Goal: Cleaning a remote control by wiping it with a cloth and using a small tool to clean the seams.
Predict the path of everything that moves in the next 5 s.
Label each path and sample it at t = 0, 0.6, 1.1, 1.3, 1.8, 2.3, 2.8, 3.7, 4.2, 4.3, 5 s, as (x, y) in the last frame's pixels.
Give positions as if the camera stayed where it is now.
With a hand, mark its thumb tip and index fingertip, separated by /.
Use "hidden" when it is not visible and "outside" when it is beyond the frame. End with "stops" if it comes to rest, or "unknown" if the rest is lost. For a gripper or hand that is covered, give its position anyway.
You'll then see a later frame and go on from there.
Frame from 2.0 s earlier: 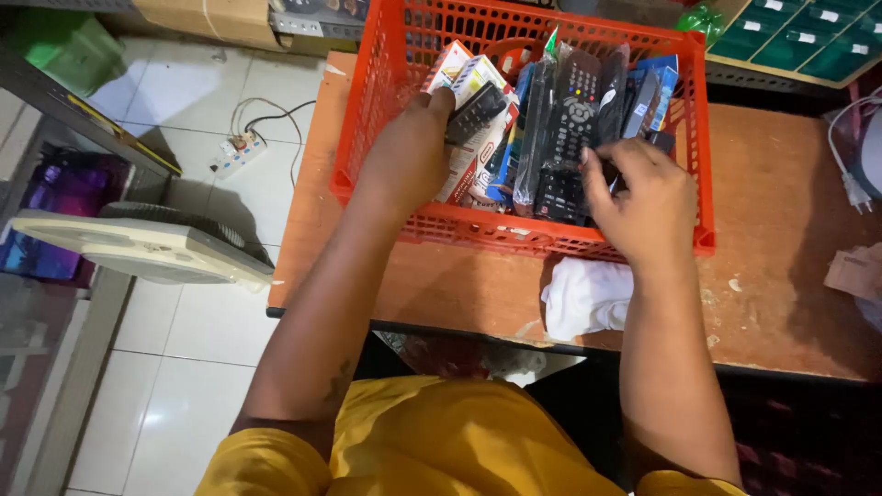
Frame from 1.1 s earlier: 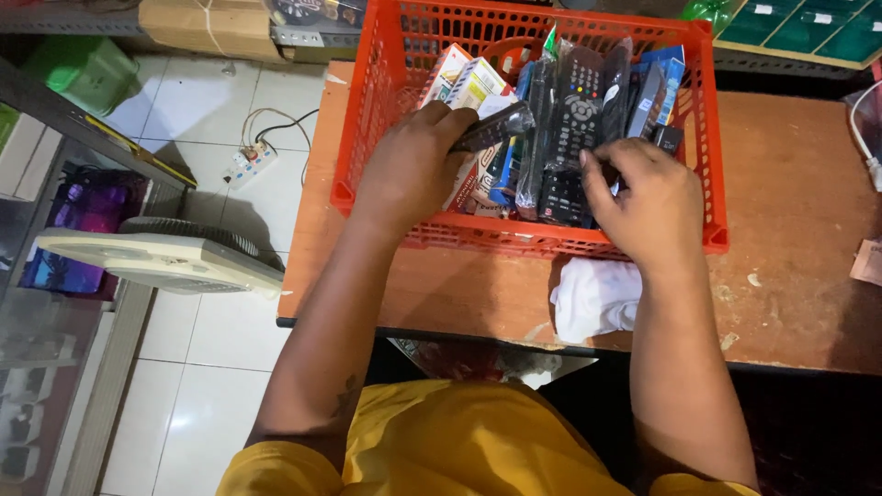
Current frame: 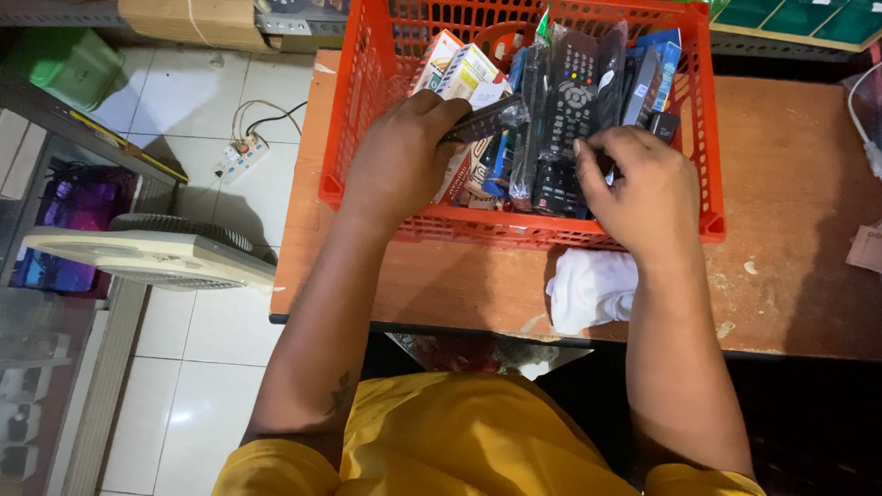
black remote control in plastic wrap: (477, 125) (475, 125) (478, 123) (478, 124) (481, 124) (480, 124) (479, 120) (489, 117) (362, 115) (356, 104) (373, 119)
left hand: (454, 139)/(466, 110) (455, 142)/(466, 105) (459, 138)/(465, 109) (460, 138)/(466, 108) (460, 138)/(465, 108) (462, 137)/(466, 108) (463, 134)/(465, 106) (466, 140)/(469, 101) (385, 132)/(347, 113) (381, 128)/(344, 104) (385, 145)/(355, 130)
right hand: (578, 147)/(592, 144) (581, 145)/(593, 146) (583, 145)/(597, 146) (582, 144)/(596, 146) (583, 145)/(597, 148) (584, 146)/(597, 147) (633, 190)/(640, 201) (635, 181)/(642, 199) (628, 223)/(694, 179) (635, 225)/(684, 207) (650, 233)/(681, 225)

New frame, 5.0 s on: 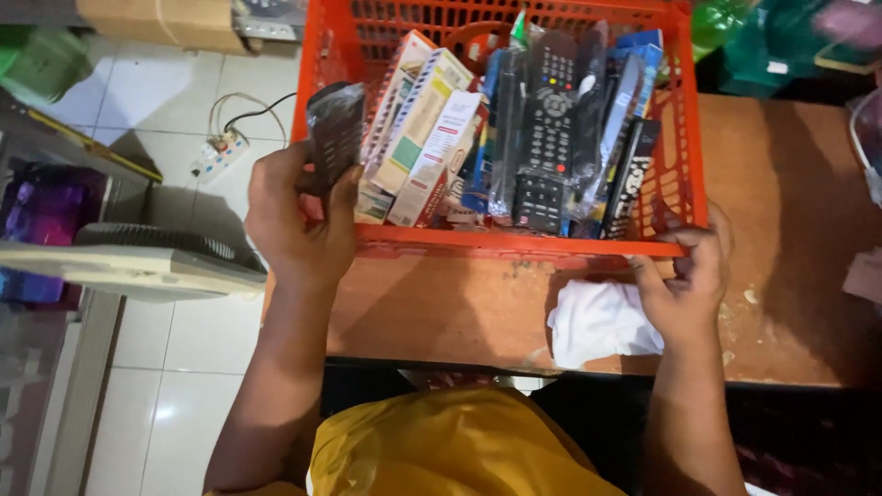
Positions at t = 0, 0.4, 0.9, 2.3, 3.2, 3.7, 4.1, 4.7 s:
black remote control in plastic wrap: (335, 142) (329, 152) (328, 154) (420, 278) (421, 288) (431, 285) (420, 282) (427, 296)
white cloth: (602, 322) (602, 322) (602, 322) (618, 325) (594, 339) (570, 320) stops
red plastic basket of goods: (499, 121) (501, 120) (493, 160) stops
left hand: (349, 169)/(315, 154) (351, 171)/(307, 158) (344, 175)/(313, 154) (419, 287)/(413, 242) (416, 296)/(411, 255) (421, 307)/(411, 256) (420, 302)/(408, 251) (423, 309)/(436, 281)
right hand: (636, 250)/(668, 242) (636, 249)/(670, 241) (630, 269)/(726, 212) (606, 317)/(612, 298) (593, 327)/(592, 323) (563, 324)/(576, 294) (570, 317)/(586, 284) (569, 308)/(589, 283)

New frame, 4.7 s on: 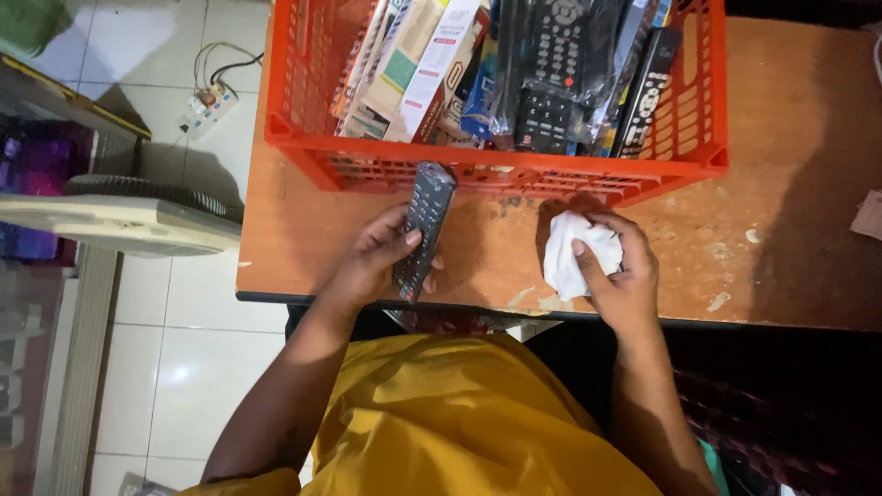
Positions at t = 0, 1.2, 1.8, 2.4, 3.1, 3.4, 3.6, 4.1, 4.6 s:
black remote control in plastic wrap: (422, 229) (508, 216) (487, 281) (531, 246) (506, 238) (503, 237) (515, 230) (457, 226) (521, 282)
white cloth: (579, 254) (543, 227) (566, 271) (621, 269) (586, 272) (580, 275) (586, 288) (516, 302) (552, 285)
left hand: (417, 241)/(431, 213) (494, 272)/(490, 232) (478, 313)/(490, 269) (400, 287)/(396, 220) (352, 476)/(394, 468) outside (456, 324)/(467, 325) (471, 250)/(449, 196) (499, 296)/(504, 311)
right hand: (571, 242)/(592, 216) (509, 220)/(530, 195) (530, 306)/(544, 222) (598, 262)/(631, 226) (563, 259)/(595, 237) (561, 259)/(594, 236) (575, 269)/(591, 249) (490, 292)/(514, 263) (602, 264)/(555, 225)

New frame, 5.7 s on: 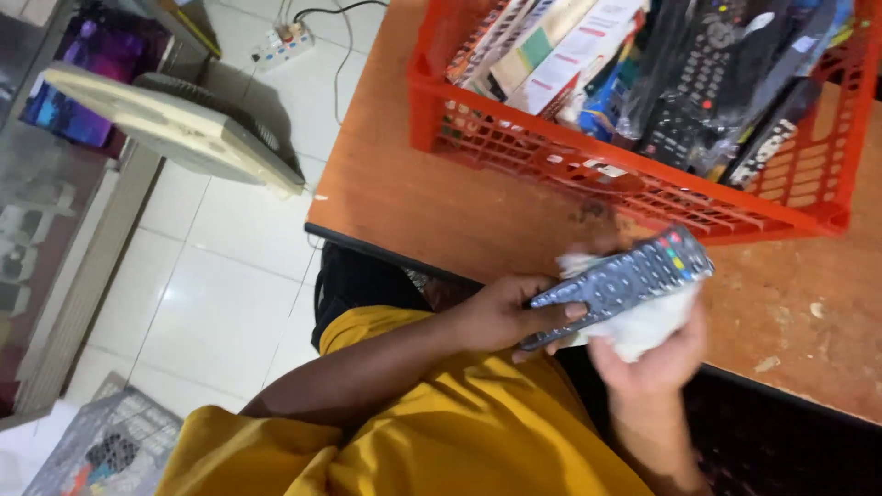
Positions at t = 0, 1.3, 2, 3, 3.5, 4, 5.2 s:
black remote control in plastic wrap: (616, 288) (583, 242) (581, 237) (568, 242) (593, 279) (650, 269) (662, 293)
white cloth: (637, 314) (590, 277) (639, 251) (661, 288) (675, 302) (625, 319) (628, 338)
left hand: (581, 311)/(568, 330) (559, 277)/(564, 266) (563, 282)/(543, 222) (510, 233)/(508, 205) (519, 307)/(516, 274) (575, 312)/(569, 311) (581, 339)/(570, 329)
right hand: (691, 283)/(643, 252) (610, 276)/(607, 260) (687, 234)/(671, 195) (649, 273)/(700, 232) (654, 278)/(682, 276) (588, 314)/(612, 263) (605, 324)/(626, 291)

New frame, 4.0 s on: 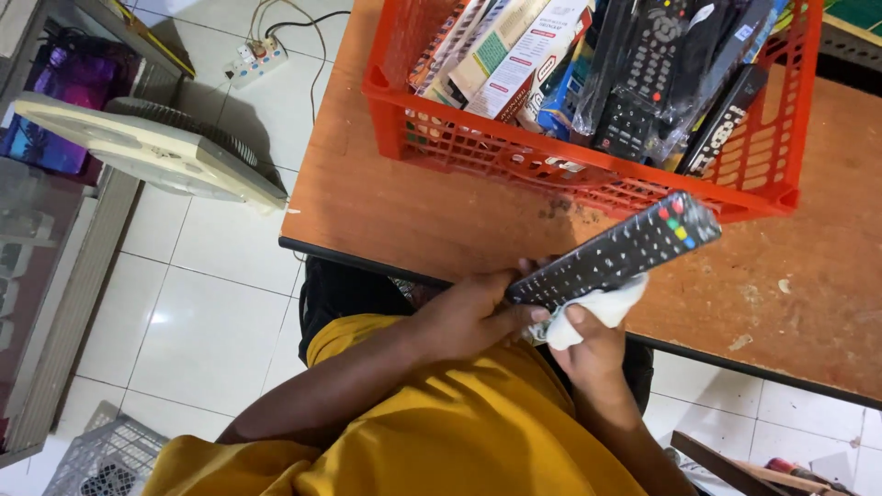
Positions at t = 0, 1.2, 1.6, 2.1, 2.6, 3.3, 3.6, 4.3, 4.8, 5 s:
black remote control in plastic wrap: (611, 259) (623, 282) (607, 288) (586, 278) (576, 276) (578, 266) (579, 278) (579, 266) (552, 246) (506, 244)
white cloth: (593, 309) (598, 327) (641, 309) (627, 297) (626, 281) (637, 268) (673, 255) (658, 253) (691, 254) (660, 265)
left hand: (543, 306)/(539, 305) (549, 331)/(541, 323) (546, 329)/(517, 329) (536, 347)/(534, 273) (554, 313)/(556, 270) (557, 305)/(555, 260) (551, 311)/(552, 262) (545, 302)/(548, 251) (534, 283)/(531, 235) (486, 255)/(517, 243)
right hand: (558, 307)/(577, 256) (575, 316)/(594, 282) (637, 301)/(632, 245) (625, 285)/(598, 248) (621, 251)/(618, 250) (621, 246)/(633, 230) (670, 218)/(672, 198) (633, 229)/(654, 223) (706, 229)/(707, 218) (735, 266)/(702, 215)

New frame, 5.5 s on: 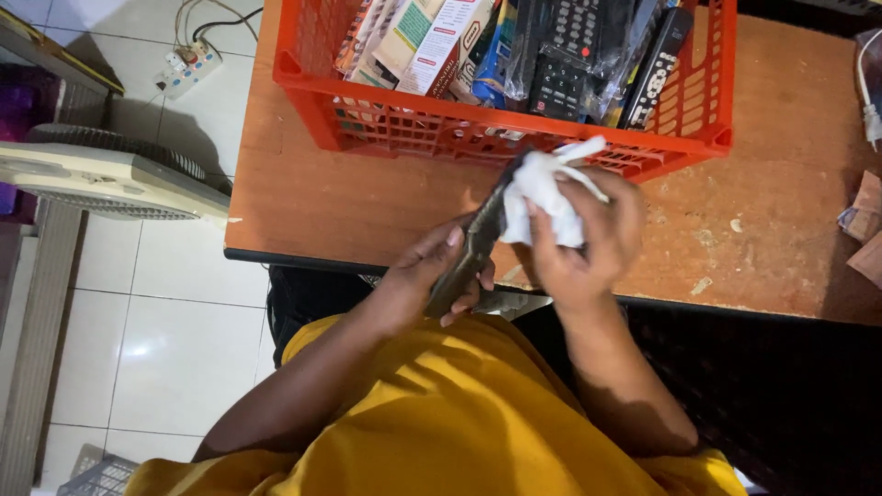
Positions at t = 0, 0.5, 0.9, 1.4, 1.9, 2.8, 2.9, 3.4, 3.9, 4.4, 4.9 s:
black remote control in plastic wrap: (477, 240) (469, 227) (477, 226) (472, 218) (484, 228) (524, 248) (496, 245) (411, 205) (429, 220) (459, 227) (456, 207)
white cloth: (547, 197) (508, 231) (558, 179) (495, 233) (566, 193) (538, 221) (518, 207) (509, 233) (529, 258) (541, 275) (522, 291)
left hand: (457, 233)/(493, 221) (450, 222)/(473, 228) (453, 215)/(480, 234) (448, 213)/(470, 232) (463, 222)/(497, 218) (500, 251)/(503, 199) (495, 258)/(484, 200) (465, 249)/(451, 205) (469, 226)/(453, 221) (430, 216)/(419, 197) (449, 244)/(426, 165)
right hand: (534, 201)/(562, 181) (498, 231)/(508, 222) (549, 167)/(574, 150) (472, 257)/(484, 225) (563, 179)/(590, 160) (541, 206)/(535, 188) (515, 207)/(516, 185) (504, 224)/(514, 205) (501, 257)/(530, 218) (514, 270)/(534, 237) (504, 257)/(501, 244)

